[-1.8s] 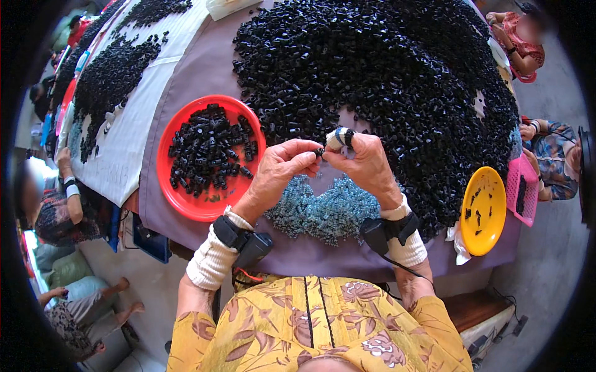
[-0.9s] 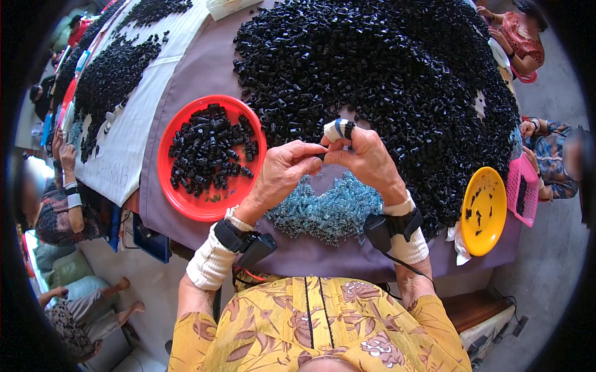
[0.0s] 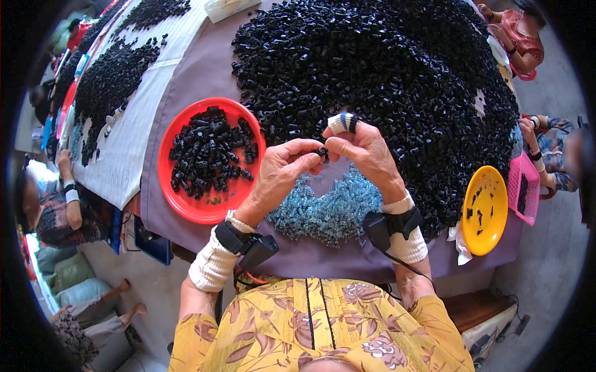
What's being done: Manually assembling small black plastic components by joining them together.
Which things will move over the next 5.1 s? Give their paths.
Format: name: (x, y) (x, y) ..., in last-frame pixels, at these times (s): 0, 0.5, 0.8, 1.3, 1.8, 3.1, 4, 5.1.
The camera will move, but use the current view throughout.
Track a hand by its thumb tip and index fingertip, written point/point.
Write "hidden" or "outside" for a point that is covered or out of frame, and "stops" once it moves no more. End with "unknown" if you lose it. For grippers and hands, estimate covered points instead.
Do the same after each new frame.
small black plastic housing: (321, 152) (288, 136) (284, 137) (277, 138) (271, 141) (272, 144) (295, 147) (314, 140)
left hand: (316, 156)/(321, 146) (282, 140)/(290, 135) unknown
right hand: (327, 140)/(326, 138) (331, 147)/(334, 143) (321, 155)/(334, 156) (338, 144)/(349, 146) (332, 142)/(331, 111) (340, 116)/(337, 94) (346, 138)/(348, 140) (328, 152)/(332, 146)

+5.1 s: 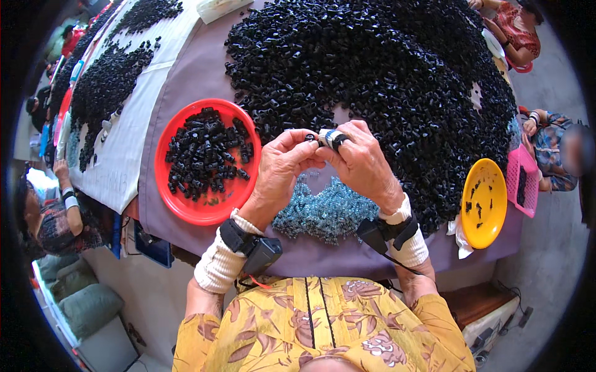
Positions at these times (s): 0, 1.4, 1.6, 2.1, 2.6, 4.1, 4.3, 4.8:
left hand: (309, 142)/(314, 136) (316, 154)/(320, 140) (314, 156)/(320, 143) (313, 155)/(319, 143) (313, 149)/(318, 139) (214, 134)/(232, 132) (193, 145)/(215, 150) (259, 138)/(269, 139)
right hand: (324, 150)/(327, 143) (333, 151)/(336, 148) (335, 154)/(336, 151) (332, 158)/(334, 154) (319, 156)/(328, 146) (337, 149)/(343, 145) (330, 154)/(337, 151) (329, 123)/(335, 121)

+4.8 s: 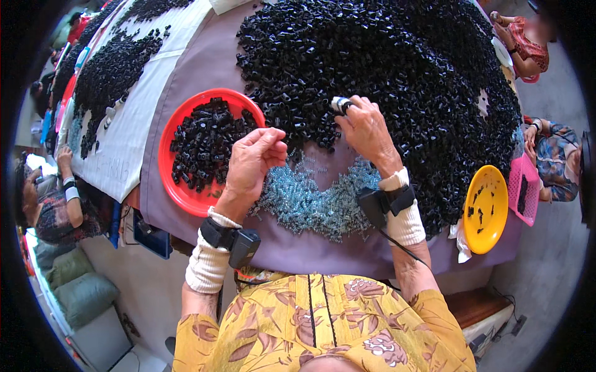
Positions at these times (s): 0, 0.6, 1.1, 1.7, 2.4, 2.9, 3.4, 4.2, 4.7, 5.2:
small black plastic housing: hidden (327, 115) (309, 125) (307, 142) (310, 148) (322, 154) (324, 154) (314, 139) (322, 140) (326, 142)
left hand: (268, 131)/(279, 133) (298, 131)/(305, 130) (300, 126)/(305, 119) (308, 147)/(310, 136) (310, 155)/(313, 143) (320, 163)/(324, 148) (325, 162)/(329, 149) (315, 145)/(318, 135) (324, 145)/(328, 136) (329, 150)/(331, 136)
right hand: (339, 120)/(345, 118) (329, 118)/(331, 115) (332, 153)/(337, 151) (336, 159)/(344, 159) (335, 154)/(341, 154) (332, 155)/(340, 155) (331, 153)/(340, 149) (342, 145)/(342, 144) (338, 145)/(341, 137) (339, 145)/(344, 138)

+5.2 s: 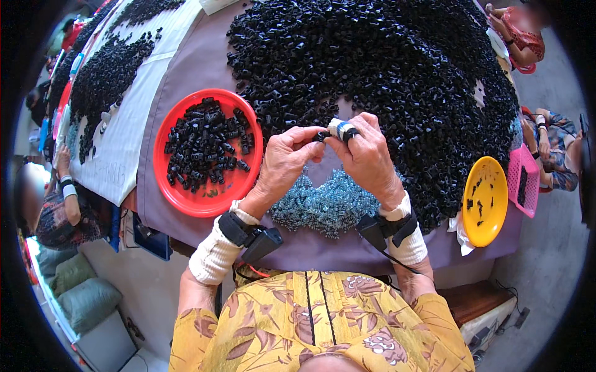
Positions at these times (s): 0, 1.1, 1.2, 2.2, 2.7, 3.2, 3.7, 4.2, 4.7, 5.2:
small black plastic housing: hidden hidden hidden hidden hidden hidden hidden (341, 135) (300, 127) (291, 131)
left hand: (321, 145)/(323, 131) (322, 149)/(326, 137) (322, 149)/(327, 137) (319, 133)/(328, 133) (311, 128)/(324, 141) (293, 124)/(307, 130) (200, 129)/(220, 138) (315, 135)/(320, 133) (292, 120)/(299, 119) (280, 128)/(289, 123)
right hand: (331, 140)/(336, 133) (340, 149)/(340, 145) (340, 149)/(341, 145) (323, 145)/(337, 138) (325, 147)/(339, 145) (345, 130)/(360, 120) (359, 134)/(365, 130) (346, 142)/(353, 137) (339, 137)/(341, 134) (310, 157)/(311, 159)

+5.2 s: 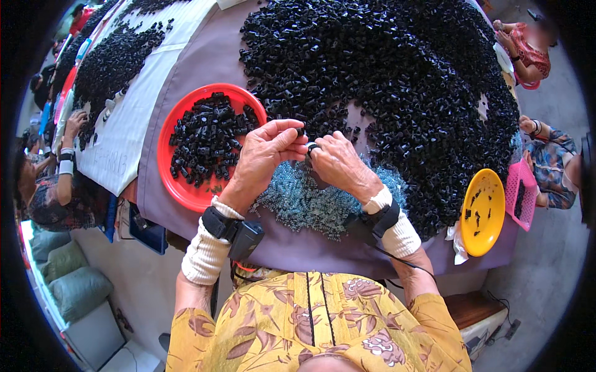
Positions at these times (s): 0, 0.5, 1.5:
small black plastic housing: (301, 132) (319, 143) (324, 150)
left hand: (290, 128)/(299, 124) (313, 142)/(319, 138) (321, 155)/(327, 147)
right hand: (316, 159)/(317, 160) (329, 146)/(338, 148) (333, 147)/(340, 146)

